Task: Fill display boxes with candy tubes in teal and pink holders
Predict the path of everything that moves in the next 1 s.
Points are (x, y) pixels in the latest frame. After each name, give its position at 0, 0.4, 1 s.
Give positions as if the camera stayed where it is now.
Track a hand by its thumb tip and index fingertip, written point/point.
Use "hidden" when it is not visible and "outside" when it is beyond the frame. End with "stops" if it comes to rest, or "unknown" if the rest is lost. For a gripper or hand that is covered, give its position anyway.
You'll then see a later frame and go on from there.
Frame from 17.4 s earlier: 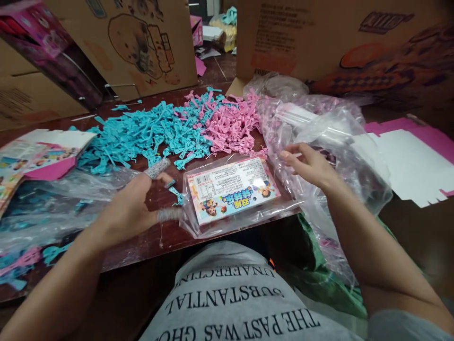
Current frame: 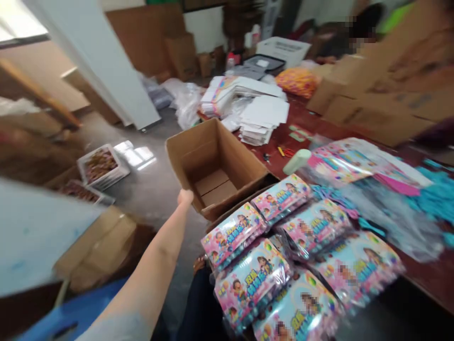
empty brown cardboard carton: (215, 169) (180, 182) (158, 202)
left hand: (195, 195)/(190, 193) (157, 207)/(153, 206) (125, 238)/(122, 237)

